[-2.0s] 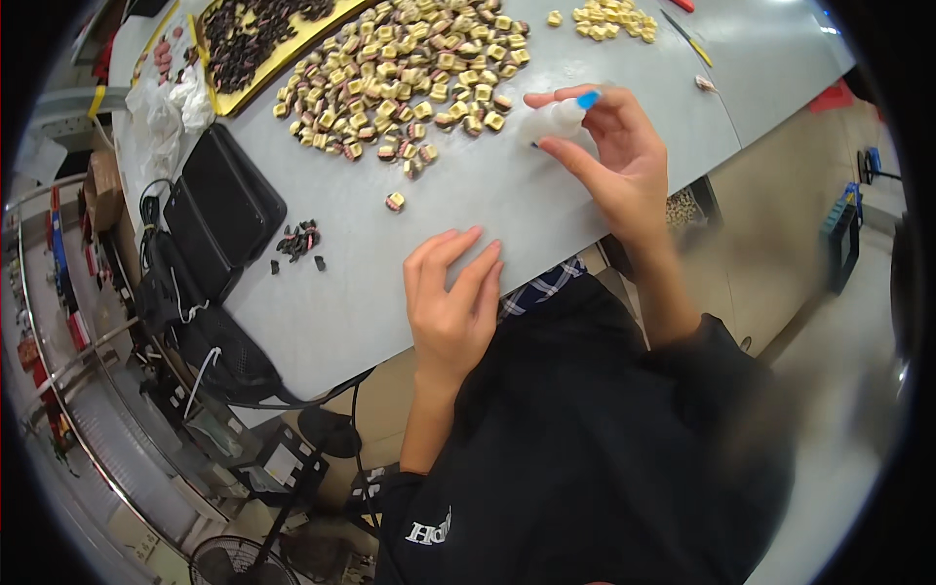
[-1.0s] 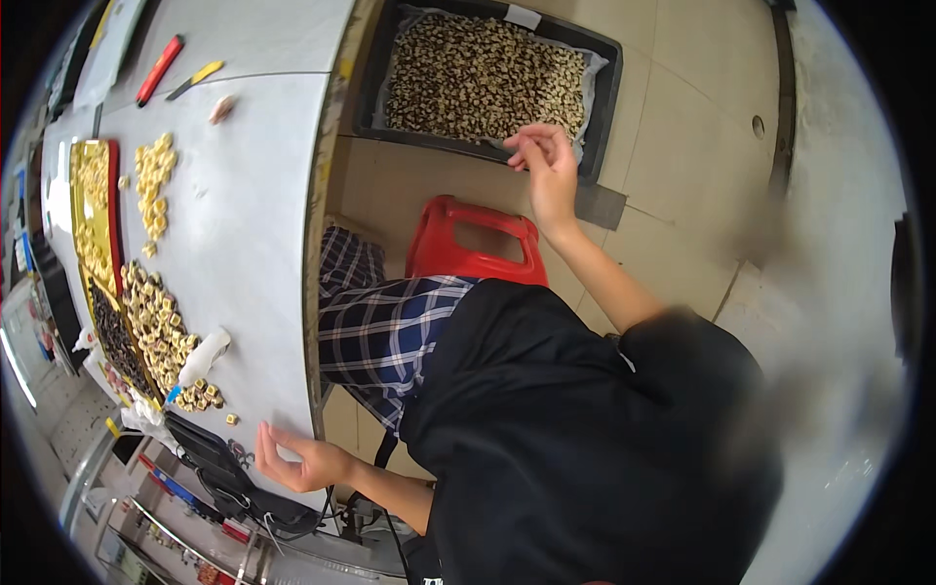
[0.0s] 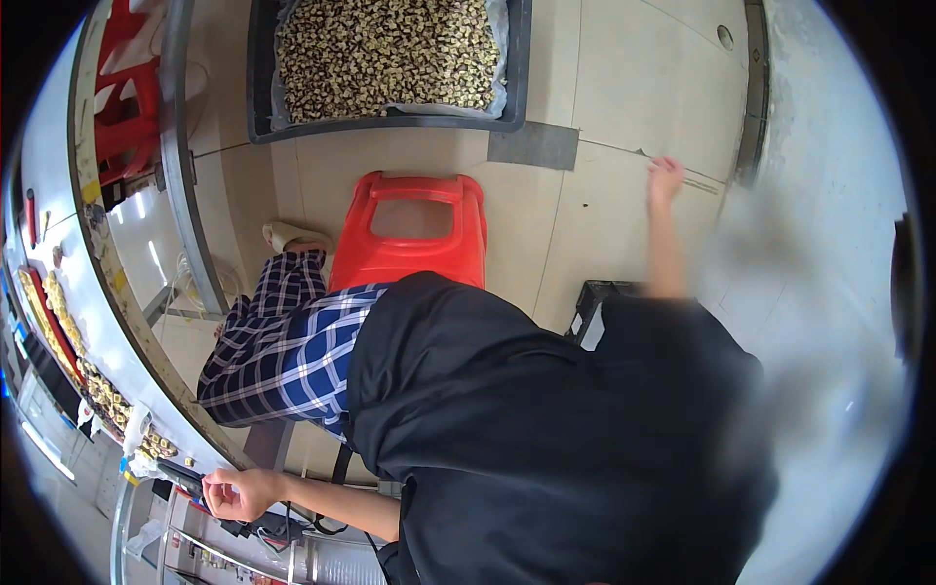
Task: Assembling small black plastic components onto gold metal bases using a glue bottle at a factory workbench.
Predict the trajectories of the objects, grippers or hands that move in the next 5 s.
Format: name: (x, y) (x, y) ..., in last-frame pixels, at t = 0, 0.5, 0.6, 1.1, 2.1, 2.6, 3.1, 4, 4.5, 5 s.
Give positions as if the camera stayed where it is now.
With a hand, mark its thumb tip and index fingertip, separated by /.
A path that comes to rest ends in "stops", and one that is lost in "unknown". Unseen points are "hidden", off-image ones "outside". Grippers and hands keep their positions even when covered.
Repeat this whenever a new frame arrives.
small black curved plastic piece: (585, 205) (585, 205) (585, 205) (585, 205) (585, 205) (585, 205) (585, 205) hidden hidden (209, 503)
left hand: (202, 475)/(209, 478) (213, 485)/(218, 485) (215, 487)/(219, 486) (230, 496)/(236, 490) (225, 486)/(228, 476) (207, 493)/(200, 499) (204, 496)/(194, 504) (234, 472)/(222, 478) (191, 483)/(191, 475) (239, 496)/(223, 488)
right hand: (659, 163)/(662, 158) (626, 189)/(627, 184) (622, 180)/(623, 173) (638, 174)/(636, 163) (600, 146)/(602, 134) (555, 202)/(560, 205) (603, 180)/(611, 186) (581, 194)/(583, 193) (484, 174)/(489, 174) (256, 418)/(248, 413)

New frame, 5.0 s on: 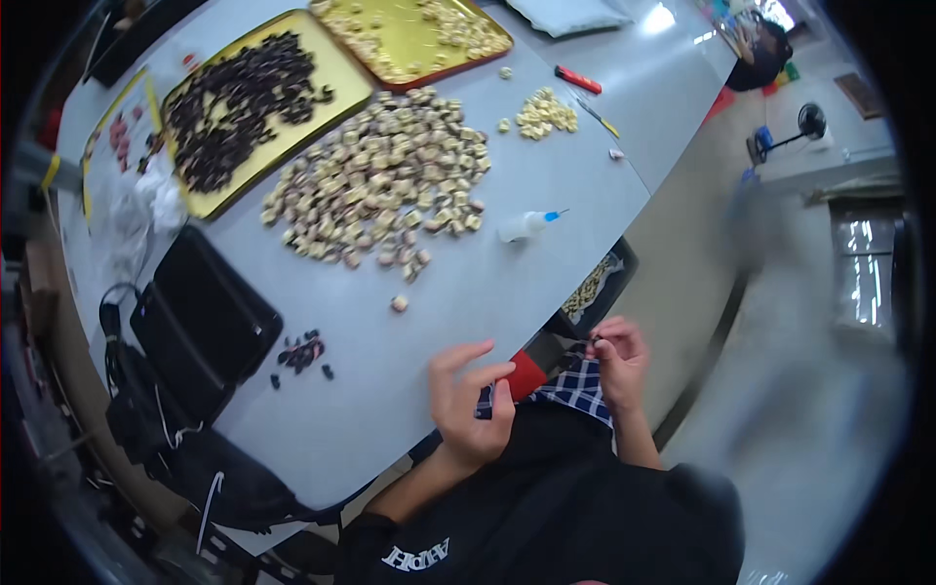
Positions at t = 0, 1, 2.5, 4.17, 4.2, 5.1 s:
white glue bottle with blue nozzle: (522, 227) (522, 227) (523, 219) (560, 259) (562, 262) (554, 277)
small black curved plastic piece: (592, 342) (425, 374) (355, 376) (484, 364) (485, 365) (495, 375)
left hand: (499, 383)/(498, 362) (440, 384)/(417, 376) (376, 398)/(349, 368) (502, 362)/(484, 348) (502, 363)/(486, 348) (516, 385)/(490, 363)
right hand: (594, 336)/(597, 330) (595, 333)/(608, 293) (525, 221)/(544, 175) (584, 237)/(537, 230) (590, 240)/(539, 232) (598, 268)/(536, 253)

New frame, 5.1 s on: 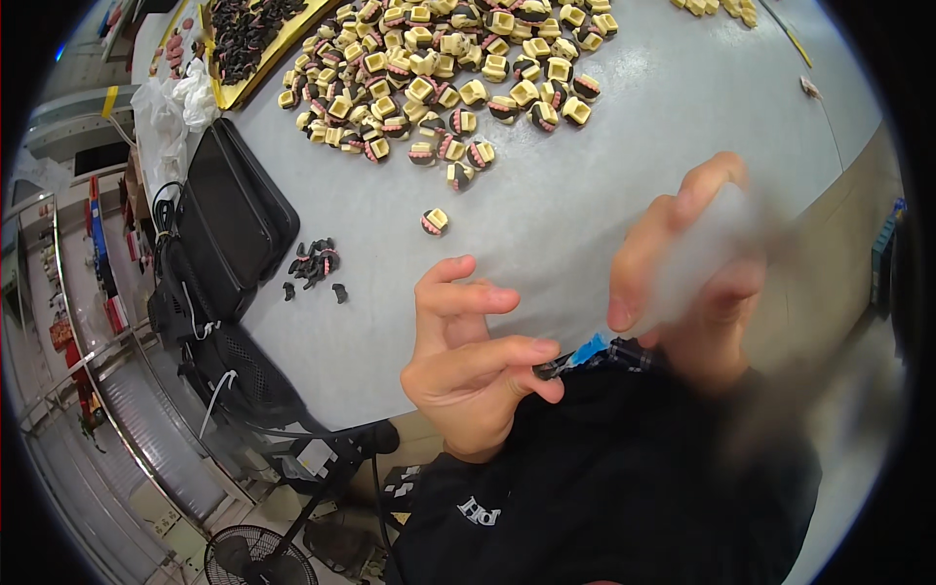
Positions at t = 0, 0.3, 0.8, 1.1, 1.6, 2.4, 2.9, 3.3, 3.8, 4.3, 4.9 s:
white glue bottle with blue nozzle: (690, 263) (688, 282) (702, 280) (696, 276) (714, 271) (720, 267) (721, 165) (651, 144) (635, 158) stops
small black curved plastic piece: (547, 370) (546, 370) (547, 370) (549, 370) (550, 369) (548, 367) (480, 346) (483, 322) (472, 329) (483, 344) (471, 375)
small pale gold base: hidden hidden hidden hidden hidden hidden hidden hidden hidden (802, 63) (622, 361)
left hand: (572, 396)/(545, 349) (573, 399)/(547, 351) (574, 404)/(545, 353) (574, 402)/(544, 356) (577, 401)/(548, 355) (573, 400)/(541, 350) (505, 384)/(478, 328) (488, 361)/(476, 298) (497, 351)/(475, 309) (510, 369)/(486, 324) (497, 403)/(467, 356)
right hand: (785, 284)/(672, 190) (791, 286)/(670, 195) (795, 294)/(674, 193) (793, 293)/(676, 193) (799, 310)/(699, 194) (793, 305)/(709, 183) (716, 175)/(725, 106) (666, 170)/(667, 110) (763, 39)/(764, 19) (800, 82)/(805, 59) (625, 382)/(636, 367)

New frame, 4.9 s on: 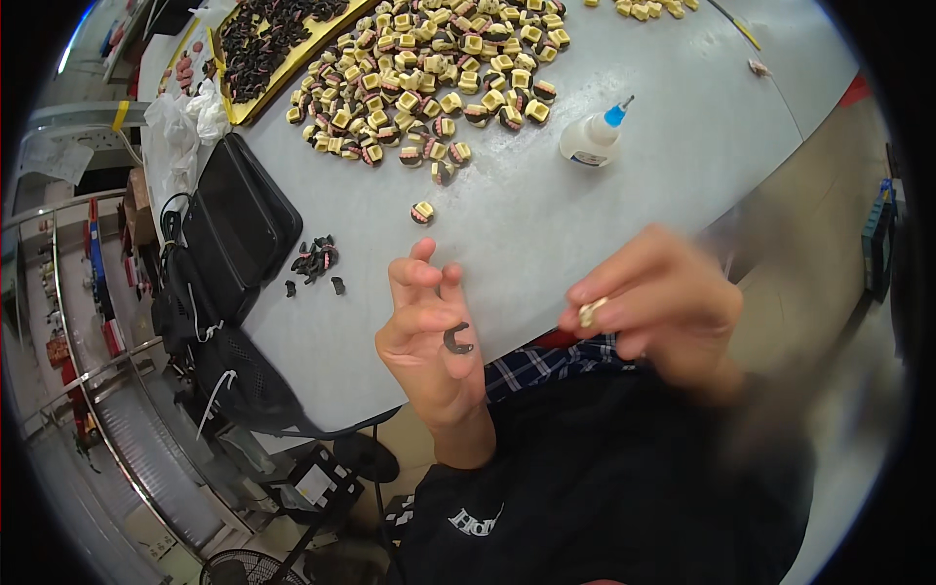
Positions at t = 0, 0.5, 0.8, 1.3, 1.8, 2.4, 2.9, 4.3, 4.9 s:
small black curved plastic piece: (455, 339) (459, 350) (462, 357) (470, 356) (518, 348) (539, 325) (538, 259) hidden (545, 355)
small pale gold base: (591, 312) (514, 338) (505, 336) (495, 349) (532, 340) (551, 322) (548, 266) (565, 333) (547, 364)
left hand: (481, 365)/(450, 322) (474, 393)/(448, 351) (485, 377)/(447, 349) (500, 395)/(460, 346) (544, 367)/(514, 337) (555, 334)/(529, 296) (560, 303)/(519, 255) (531, 364)/(507, 315) (538, 381)/(511, 338)
right hand: (599, 337)/(602, 309) (537, 355)/(535, 327) (521, 344)/(525, 326) (509, 346)/(509, 337) (539, 353)/(522, 307) (553, 342)/(521, 297) (552, 277)/(530, 238) (580, 338)/(534, 321) (548, 388)/(550, 339)

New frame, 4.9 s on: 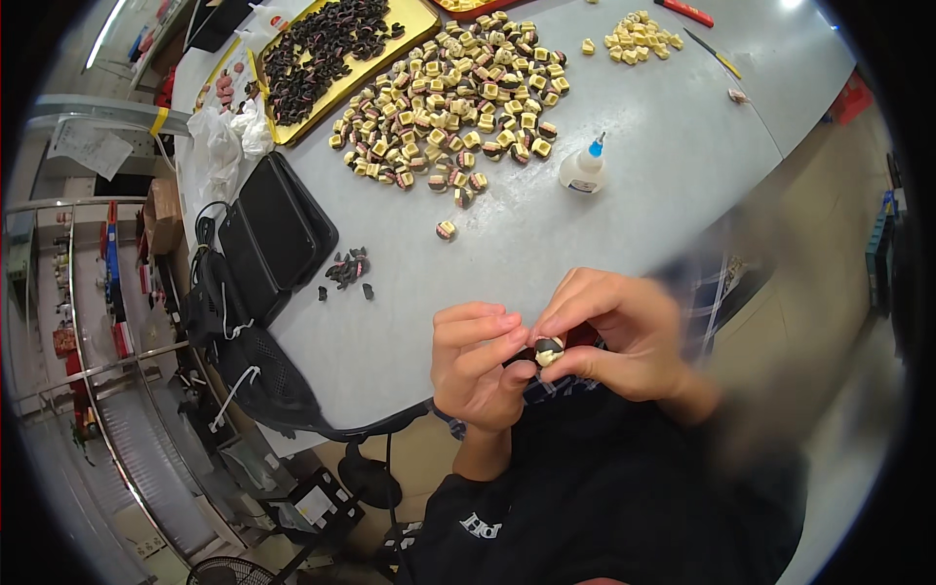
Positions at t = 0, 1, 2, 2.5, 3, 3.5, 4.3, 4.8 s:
small black curved plastic piece: (547, 345) (475, 220) stops
small pale gold base: (548, 352) (475, 218) stops
left hand: (541, 367)/(518, 331) (418, 446)/(448, 421) (513, 456)/(497, 436) (530, 426)/(509, 412) (538, 411)/(526, 407) (552, 430)/(540, 431) (562, 435)/(552, 438) (542, 440)/(530, 446)
right hand: (550, 375)/(551, 327) (527, 344)/(512, 347) (523, 488)/(513, 450) (532, 444)/(538, 426) (552, 440)/(552, 435) (561, 453)/(561, 450) (570, 460)/(575, 449) (559, 469)/(562, 463)

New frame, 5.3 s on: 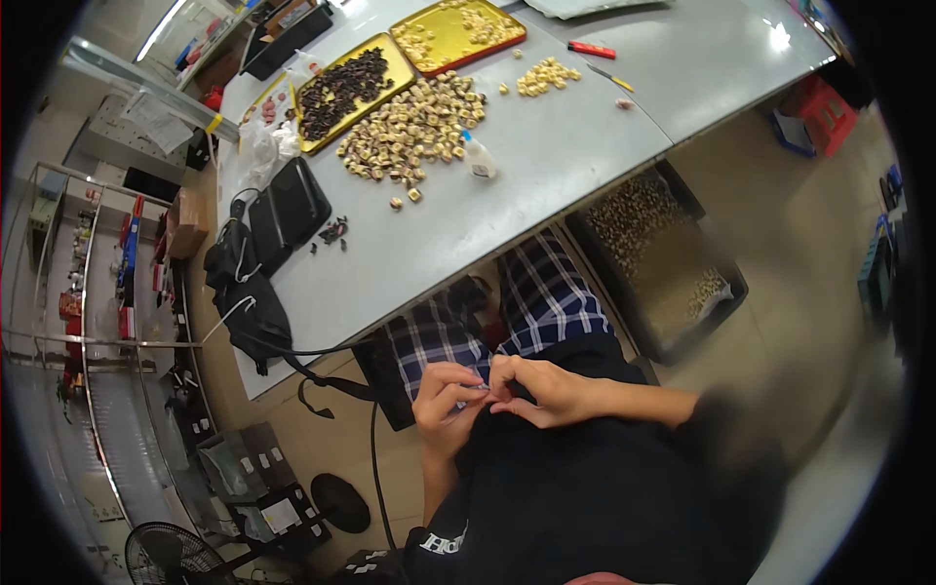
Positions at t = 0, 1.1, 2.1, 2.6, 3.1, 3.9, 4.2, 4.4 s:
white glue bottle with blue nozzle: (480, 159) (480, 159) (480, 159) (480, 159) (484, 164) (406, 101) (404, 103) (394, 109)
small black curved plastic piece: (344, 244) (344, 244) (344, 244) (344, 244) (360, 232) (391, 210) (412, 219) (411, 222)
left hand: (493, 396)/(480, 392) (451, 396)/(436, 394) (335, 359)/(355, 337) (366, 265)/(348, 261) (363, 275)/(350, 262) (388, 217)/(401, 200) (420, 230)/(416, 204) (419, 230)/(409, 213)
right hand: (500, 413)/(502, 390) (455, 410)/(450, 383) (356, 345)/(325, 328) (517, 254)/(509, 225) (512, 190)/(490, 150) (431, 105)/(435, 102) (432, 99)/(432, 108) (421, 107)/(422, 117)

